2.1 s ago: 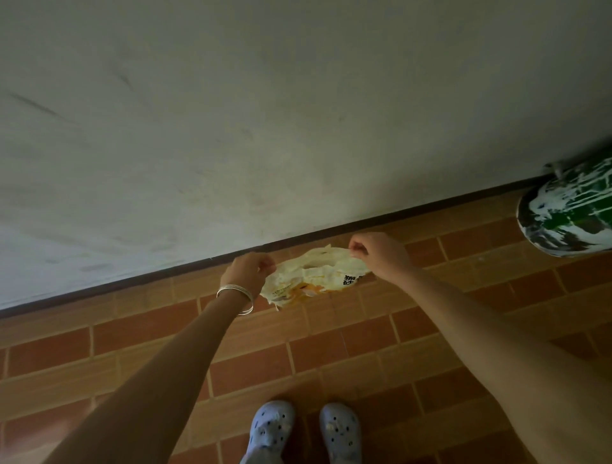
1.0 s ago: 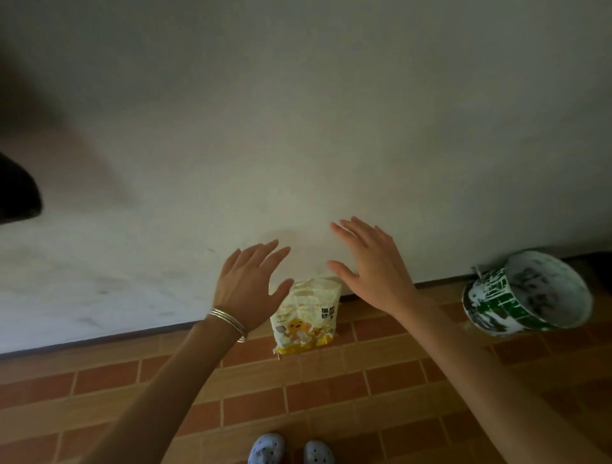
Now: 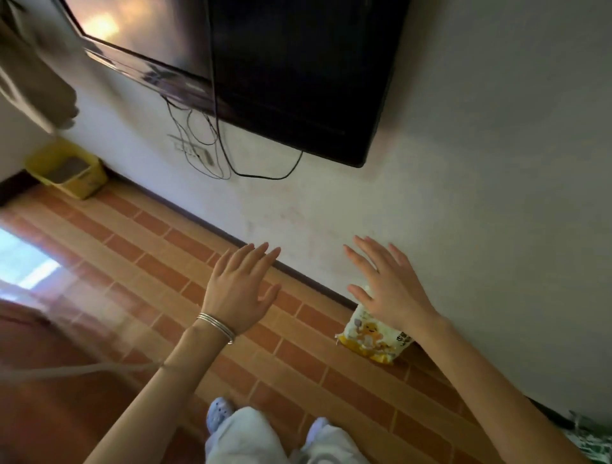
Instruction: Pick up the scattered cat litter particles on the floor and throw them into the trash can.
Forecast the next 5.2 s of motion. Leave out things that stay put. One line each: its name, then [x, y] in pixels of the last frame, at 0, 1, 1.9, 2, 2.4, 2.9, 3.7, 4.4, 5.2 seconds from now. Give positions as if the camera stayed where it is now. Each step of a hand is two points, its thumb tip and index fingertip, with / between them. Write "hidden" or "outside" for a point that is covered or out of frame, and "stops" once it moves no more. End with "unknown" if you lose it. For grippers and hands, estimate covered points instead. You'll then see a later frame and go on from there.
left hand: [282, 284]/[279, 247] outside outside outside outside outside outside outside outside
right hand: [348, 282]/[346, 244] [63, 210]/[48, 179] outside outside outside outside outside outside outside

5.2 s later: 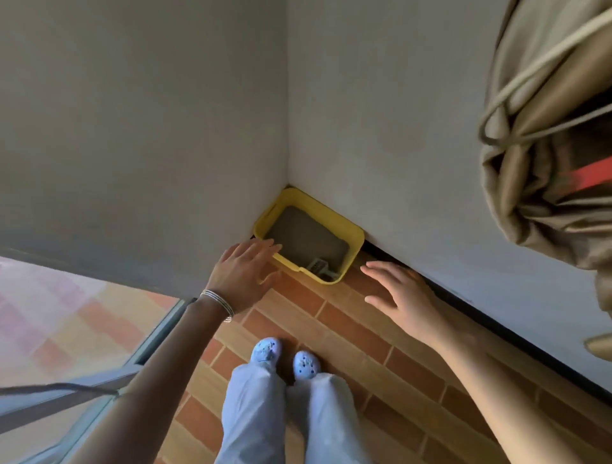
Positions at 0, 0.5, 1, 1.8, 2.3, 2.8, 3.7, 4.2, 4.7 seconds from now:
left hand: [277, 271]/[278, 241] [302, 284]/[309, 269] [307, 285]/[313, 273] [312, 285]/[321, 285] [315, 289]/[323, 289] stops
right hand: [367, 296]/[363, 268] [340, 294]/[340, 280] [336, 299]/[337, 286] [334, 299]/[336, 293] [330, 297]/[332, 297] [332, 295]/[333, 295] [336, 301]/[339, 296] [331, 299]/[335, 295] [333, 297]/[333, 297]

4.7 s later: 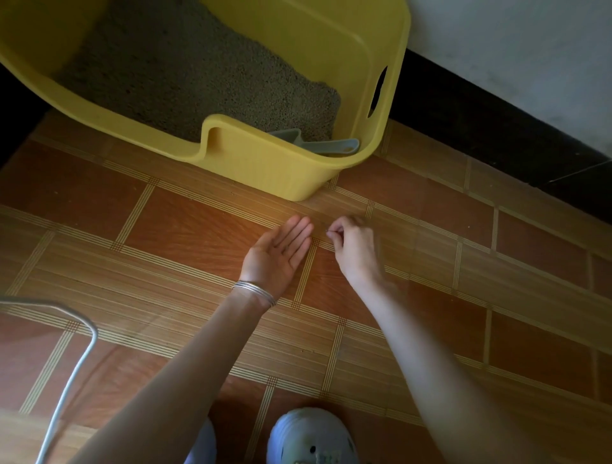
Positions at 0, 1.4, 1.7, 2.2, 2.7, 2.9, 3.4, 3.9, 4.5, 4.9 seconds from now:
right hand: [331, 231]/[330, 232] [321, 229]/[323, 229] [321, 231]/[324, 229] [325, 227]/[325, 227] [338, 229]/[339, 220] [342, 237]/[346, 225] [332, 235]/[335, 234] [299, 234]/[300, 230] [324, 237]/[331, 226] [329, 234]/[330, 234]

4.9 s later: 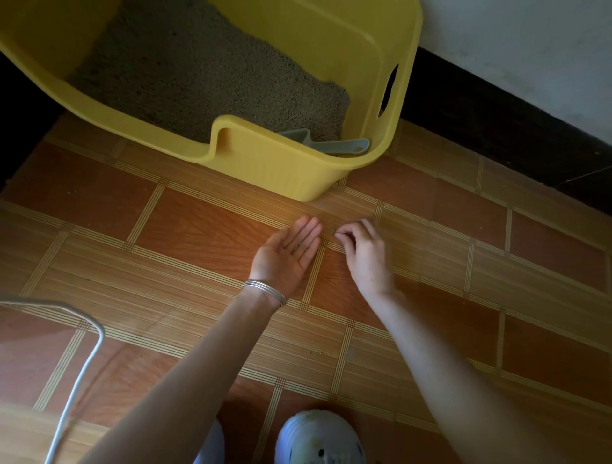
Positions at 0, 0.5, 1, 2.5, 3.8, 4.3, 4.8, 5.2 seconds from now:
right hand: [338, 236]/[340, 236] [327, 233]/[325, 227] [345, 243]/[349, 237] [341, 227]/[345, 227] [336, 238]/[342, 234] [343, 235]/[345, 235] [331, 227]/[328, 222] [337, 234]/[341, 222]

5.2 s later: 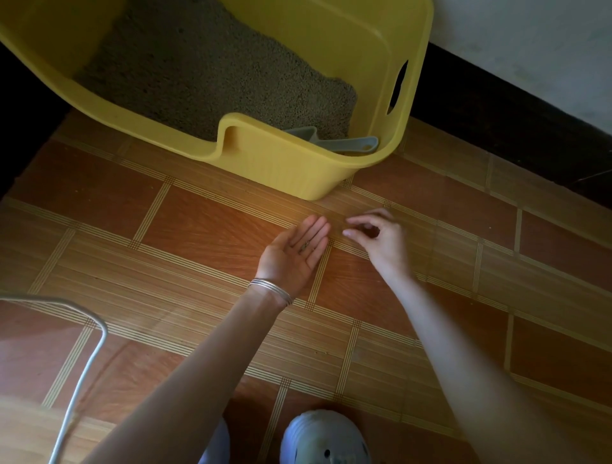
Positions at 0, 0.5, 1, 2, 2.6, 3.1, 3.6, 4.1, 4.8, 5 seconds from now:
right hand: [344, 233]/[348, 221] [346, 236]/[350, 236] [352, 232]/[353, 224] [319, 231]/[317, 227] [337, 231]/[342, 226] [329, 225]/[332, 226] [348, 239]/[349, 229] [340, 227]/[342, 229] [340, 233]/[344, 223] [329, 232]/[336, 224]

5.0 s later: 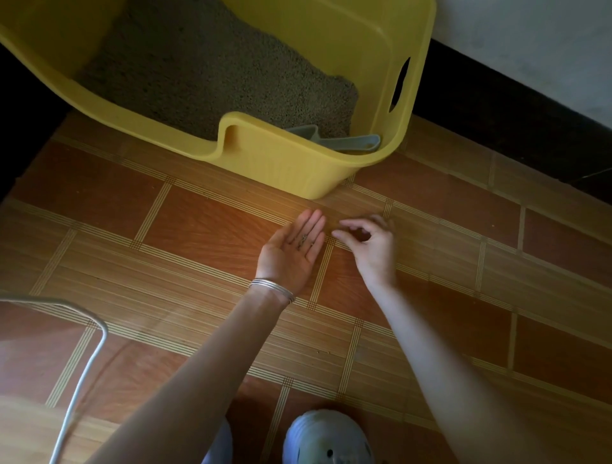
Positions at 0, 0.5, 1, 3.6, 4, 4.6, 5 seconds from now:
left hand: [294, 226]/[317, 213] [295, 226]/[318, 214] [300, 234]/[325, 223] unknown
right hand: [330, 231]/[338, 223] [334, 224]/[338, 228] [336, 243]/[332, 230] unknown

